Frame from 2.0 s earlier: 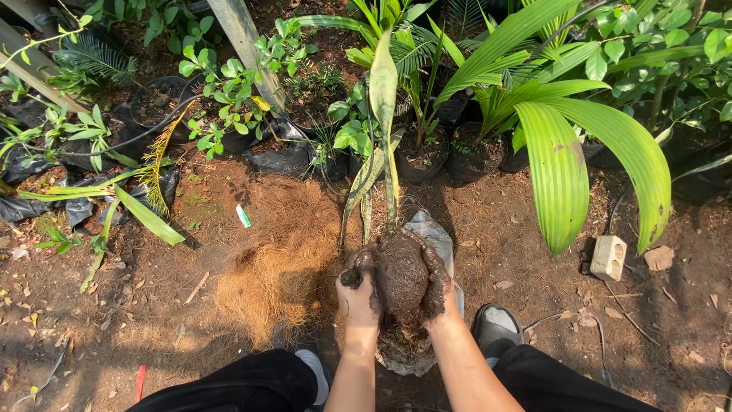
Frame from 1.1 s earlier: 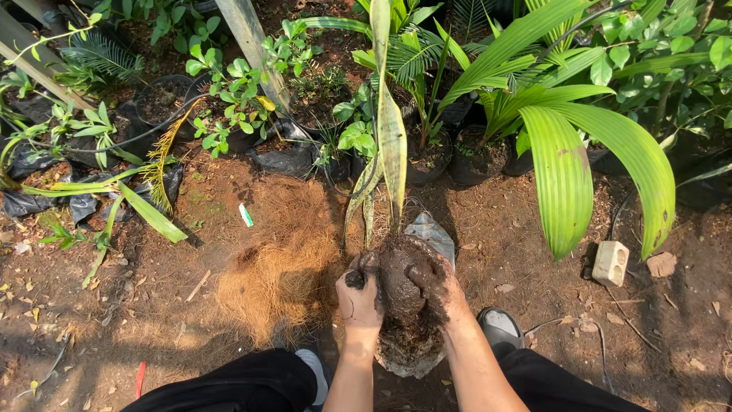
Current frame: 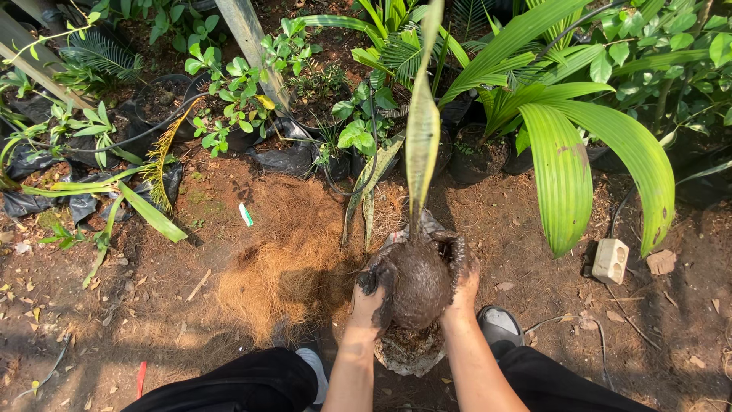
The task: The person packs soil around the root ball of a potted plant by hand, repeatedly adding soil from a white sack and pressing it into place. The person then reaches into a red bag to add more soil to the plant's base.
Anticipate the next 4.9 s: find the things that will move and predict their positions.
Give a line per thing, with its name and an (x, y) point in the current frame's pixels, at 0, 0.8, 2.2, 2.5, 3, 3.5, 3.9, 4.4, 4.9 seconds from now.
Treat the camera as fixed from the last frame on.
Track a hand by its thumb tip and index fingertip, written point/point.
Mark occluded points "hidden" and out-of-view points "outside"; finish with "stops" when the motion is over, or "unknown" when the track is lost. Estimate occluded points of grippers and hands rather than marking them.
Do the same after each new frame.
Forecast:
snake plant with muddy root ball: (417, 275) (404, 259) (404, 264) (402, 268) (399, 269) (394, 274) (404, 275) (406, 262) (414, 274)
left hand: (394, 266)/(396, 246) (420, 283)/(389, 234) (371, 265)/(378, 248) (385, 260)/(392, 255) (369, 255)/(371, 238) (382, 268)/(386, 256) (357, 275)/(363, 257) (413, 275)/(408, 253) (366, 270)/(372, 259)
right hand: (460, 245)/(450, 238) (388, 300)/(409, 229) (419, 244)/(414, 229) (410, 275)/(418, 249) (419, 255)/(417, 233) (401, 283)/(403, 251) (423, 260)/(413, 247) (449, 257)/(430, 245) (448, 249)/(419, 240)

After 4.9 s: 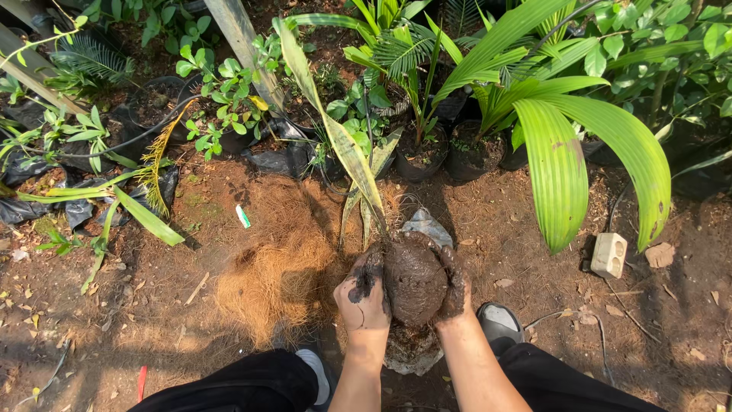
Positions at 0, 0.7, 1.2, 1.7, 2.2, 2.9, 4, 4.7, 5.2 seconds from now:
snake plant with muddy root ball: (413, 272) (417, 272) (416, 269) (404, 262) (406, 259) (399, 269) (395, 263) (395, 264) (397, 275)
left hand: (364, 270)/(371, 258) (393, 268)/(391, 244) (397, 271)/(398, 242) (380, 266)/(376, 240) (400, 270)/(392, 253) (351, 265)/(351, 254) (374, 256)/(373, 240) (374, 260)/(375, 247) (361, 263)/(365, 250)
right hand: (446, 247)/(417, 238) (469, 258)/(454, 244) (461, 248)/(439, 232) (434, 264)/(427, 245) (439, 261)/(426, 244) (431, 256)/(422, 241) (402, 265)/(409, 240) (439, 272)/(428, 237) (428, 262)/(422, 249)

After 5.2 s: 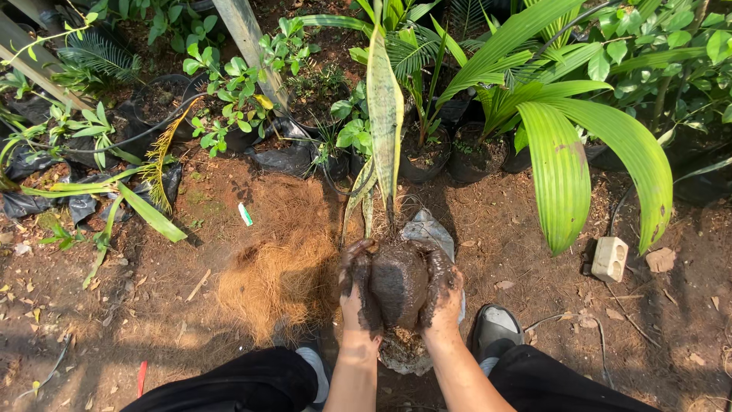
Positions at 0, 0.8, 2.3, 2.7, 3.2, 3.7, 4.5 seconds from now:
snake plant with muddy root ball: (398, 275) (392, 276) (409, 288) (399, 281) (396, 273) stops
left hand: (362, 263)/(367, 249) (366, 258)/(381, 257) (371, 258)/(382, 251) (382, 254)/(391, 255) (396, 267)/(402, 250) (368, 265)/(372, 254) (363, 265)/(377, 254)
right hand: (429, 263)/(423, 250) (411, 271)/(415, 252) (440, 248)/(429, 246) (428, 257)/(407, 239) (451, 321)/(417, 235) (429, 248)/(413, 234) (439, 287)/(411, 255)

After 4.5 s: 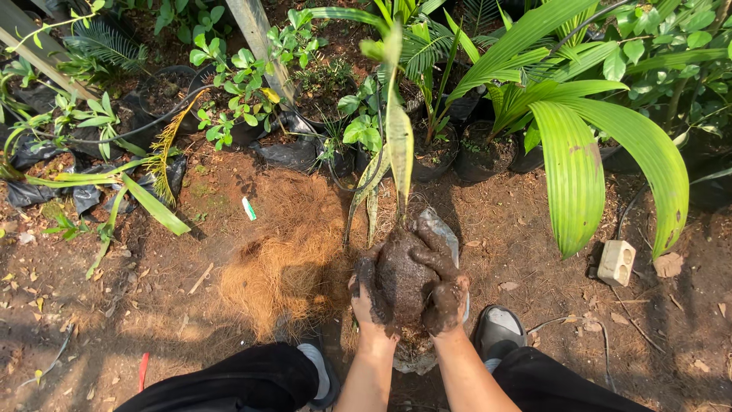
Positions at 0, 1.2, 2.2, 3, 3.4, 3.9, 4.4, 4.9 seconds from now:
left hand: (367, 262)/(381, 251) (375, 256)/(386, 246) (400, 270)/(386, 240) (411, 274)/(403, 238) (417, 273)/(394, 234) (387, 265)/(385, 244) (423, 281)/(410, 247) (385, 263)/(391, 243)
right hand: (444, 287)/(416, 254) (447, 252)/(426, 229) (444, 249)/(425, 231) (434, 258)/(413, 237) (436, 261)/(423, 235) (431, 256)/(412, 233) (464, 251)/(451, 247) (449, 248)/(421, 231)

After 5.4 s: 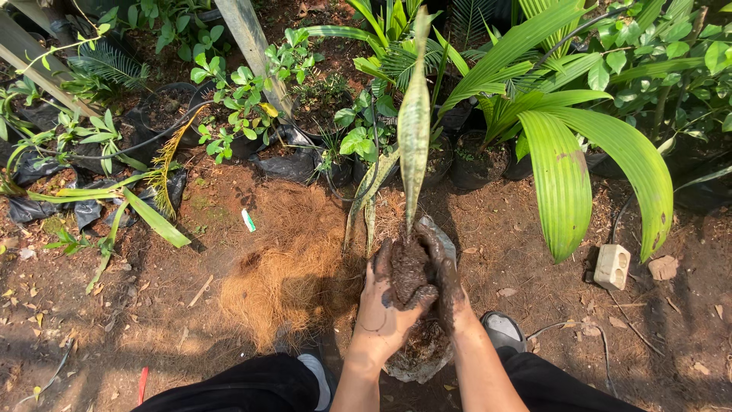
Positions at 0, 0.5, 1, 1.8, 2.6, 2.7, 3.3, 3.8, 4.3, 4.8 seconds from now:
snake plant with muddy root ball: (409, 268) (394, 269) (402, 273) (404, 269) (412, 271) (412, 269) (387, 278) (421, 268) (396, 271) (402, 267)
left hand: (434, 293)/(429, 264) (401, 278)/(393, 253) (349, 271)/(362, 263) (387, 275)/(391, 254) (399, 271)/(393, 240) (414, 278)/(395, 245) (359, 263)/(360, 252) (434, 287)/(421, 255) (368, 268)/(381, 260) (415, 283)/(393, 246)
right hand: (441, 258)/(419, 237) (478, 289)/(436, 225) (420, 266)/(408, 237) (441, 257)/(424, 234) (443, 262)/(434, 248) (457, 267)/(451, 251) (399, 282)/(398, 248) (465, 254)/(436, 241) (396, 299)/(403, 259) (436, 271)/(427, 259)

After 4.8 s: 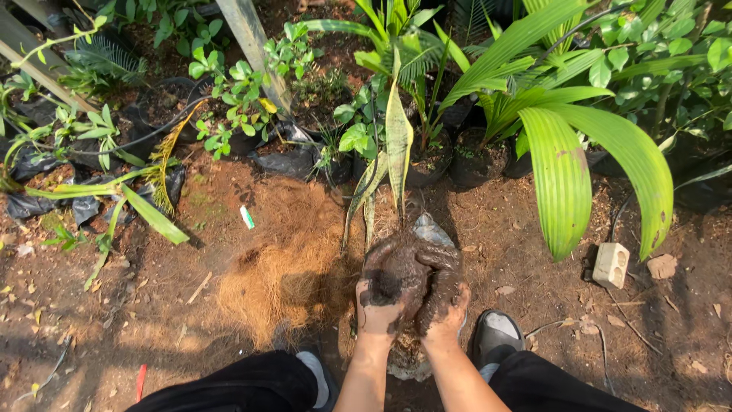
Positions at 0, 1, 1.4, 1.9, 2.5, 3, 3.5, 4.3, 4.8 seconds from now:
snake plant with muddy root ball: (401, 265) (405, 261) (405, 265) (410, 266) (403, 285) (409, 271) (405, 294) (402, 269) (393, 264)
left hand: (414, 282)/(392, 244) (403, 286)/(382, 241) (391, 284)/(377, 246) (394, 274)/(400, 256) (379, 262)/(390, 262) (421, 282)/(393, 246) (388, 268)/(394, 266) (405, 268)/(401, 253) (384, 267)/(375, 247)
right hand: (435, 270)/(426, 257) (424, 273)/(417, 222) (417, 304)/(415, 236) (417, 262)/(422, 233) (426, 267)/(411, 253) (446, 256)/(422, 255) (427, 252)/(406, 243) (423, 269)/(423, 253) (409, 267)/(403, 244)

